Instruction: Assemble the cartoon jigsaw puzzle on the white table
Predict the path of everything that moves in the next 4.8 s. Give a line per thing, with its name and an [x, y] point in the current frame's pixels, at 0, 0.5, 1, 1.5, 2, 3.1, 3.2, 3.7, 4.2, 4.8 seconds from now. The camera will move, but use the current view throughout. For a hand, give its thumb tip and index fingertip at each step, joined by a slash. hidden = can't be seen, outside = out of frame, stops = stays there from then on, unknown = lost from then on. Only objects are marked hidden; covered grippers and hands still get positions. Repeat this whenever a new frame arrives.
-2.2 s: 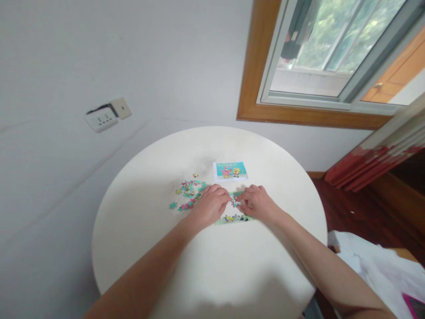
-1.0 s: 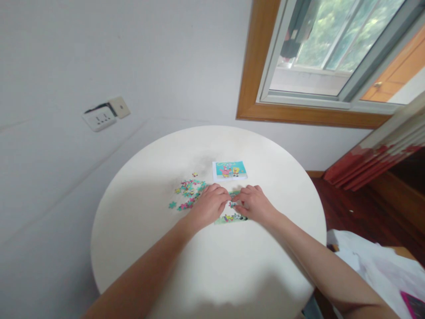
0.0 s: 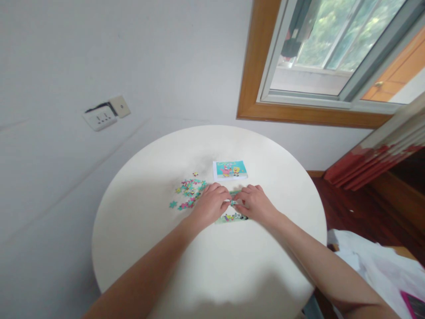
light blue patterned puzzle piece: [233, 203] [232, 203] [232, 202] [233, 203] [232, 204] [235, 211] stops
left hand: [229, 203]/[232, 202] [229, 203]/[232, 203] [228, 203]/[232, 203] [227, 201]/[232, 203] [226, 202]/[231, 203] [232, 209]/[232, 201] [232, 210]/[232, 202] [233, 209]/[231, 201] [234, 205]/[232, 200] [180, 180]/[185, 178]
right hand: [236, 207]/[234, 201] [242, 206]/[236, 206] [241, 208]/[233, 208] [236, 207]/[234, 201] [237, 207]/[235, 205] [237, 209]/[235, 210] [236, 209]/[235, 210] [244, 209]/[238, 212] [246, 201]/[238, 202] [249, 194]/[242, 196]

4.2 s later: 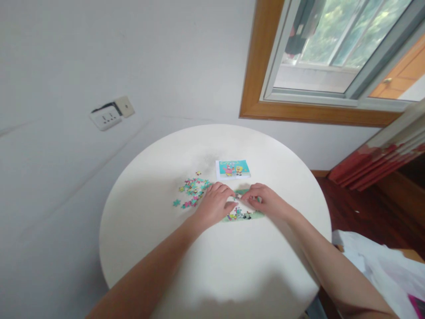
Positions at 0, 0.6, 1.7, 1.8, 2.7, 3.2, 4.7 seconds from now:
left hand: [236, 204]/[235, 199] [183, 179]/[189, 177] [182, 189]/[182, 186] [189, 191]/[187, 184] [194, 190]/[200, 182] [168, 180]/[176, 177] [183, 178]/[184, 181]
right hand: [249, 200]/[241, 201] [251, 193]/[244, 195] [253, 193]/[247, 194] [253, 193]/[247, 194] [252, 193]/[247, 194] [236, 197]/[226, 195] [190, 181]/[188, 181]

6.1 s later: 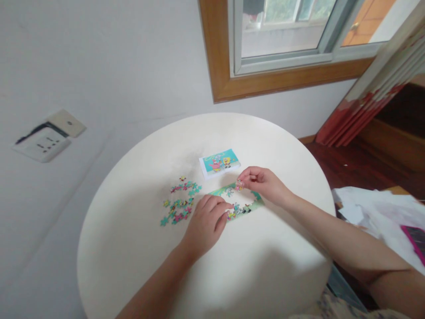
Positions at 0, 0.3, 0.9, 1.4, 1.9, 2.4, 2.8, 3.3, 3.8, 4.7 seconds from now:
pink and teal puzzle piece: [238, 185] [238, 195] [239, 195] [234, 199] stops
right hand: [238, 185]/[239, 183] [239, 194]/[237, 194] [243, 193]/[240, 196] [237, 196]/[234, 197] [234, 196]/[233, 196] [233, 197]/[233, 196] [238, 189]/[235, 191] [241, 198]/[238, 198] [239, 198]/[237, 199] [244, 202]/[240, 203]

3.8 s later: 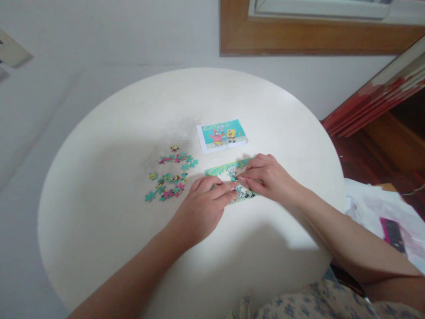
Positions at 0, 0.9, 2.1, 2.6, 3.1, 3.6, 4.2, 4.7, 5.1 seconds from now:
left hand: [224, 201]/[238, 195] [228, 201]/[237, 194] [228, 191]/[234, 173] [224, 186]/[234, 173] [189, 169]/[199, 160] [149, 185]/[154, 180] [137, 184]/[144, 178] [148, 181]/[150, 174] [163, 165]/[158, 159]
right hand: [242, 181]/[238, 181] [248, 185]/[241, 186] [247, 199]/[237, 184] [251, 186]/[237, 187] [256, 176]/[240, 175] [256, 173]/[243, 173] stops

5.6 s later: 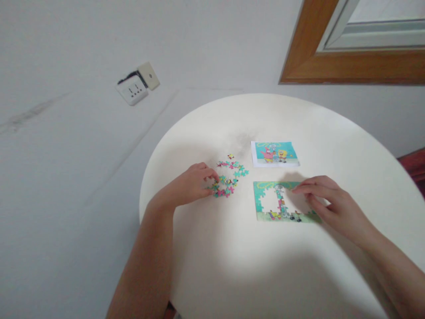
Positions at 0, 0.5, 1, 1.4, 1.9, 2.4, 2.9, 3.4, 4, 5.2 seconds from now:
pink puzzle piece: [221, 193] [221, 193] [221, 189] [225, 185] [265, 204] [276, 209] [287, 201] [280, 206] stops
left hand: [213, 193]/[218, 184] [220, 194]/[221, 195] [217, 189]/[219, 191] [223, 184]/[226, 188] [266, 204]/[268, 202] [271, 206]/[274, 207] [261, 195]/[268, 196] [276, 202]/[274, 207] [276, 203]/[272, 205] [274, 203]/[274, 203]
right hand: [309, 196]/[295, 194] [310, 197]/[294, 194] [309, 196]/[294, 194] [310, 195]/[294, 193] [298, 203]/[283, 199] [288, 209]/[281, 209] [293, 201]/[296, 213] [287, 208]/[287, 215] [295, 225]/[286, 226] [294, 226]/[281, 225]

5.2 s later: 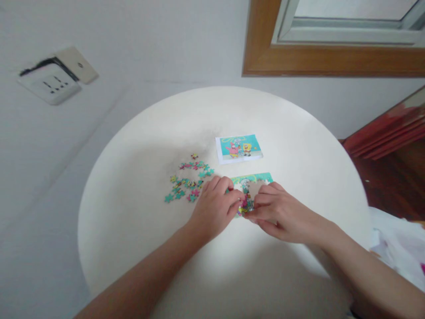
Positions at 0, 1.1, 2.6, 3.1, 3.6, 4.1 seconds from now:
pink puzzle piece: [195, 193] [195, 193] [198, 198] [200, 201] [212, 206] [233, 203]
left hand: [240, 200]/[241, 200] [181, 198]/[188, 197] [192, 203]/[197, 200] [193, 204]/[199, 202] [210, 206]/[219, 199] [234, 203]/[235, 204]
right hand: [258, 221]/[246, 222] [258, 209]/[249, 208] stops

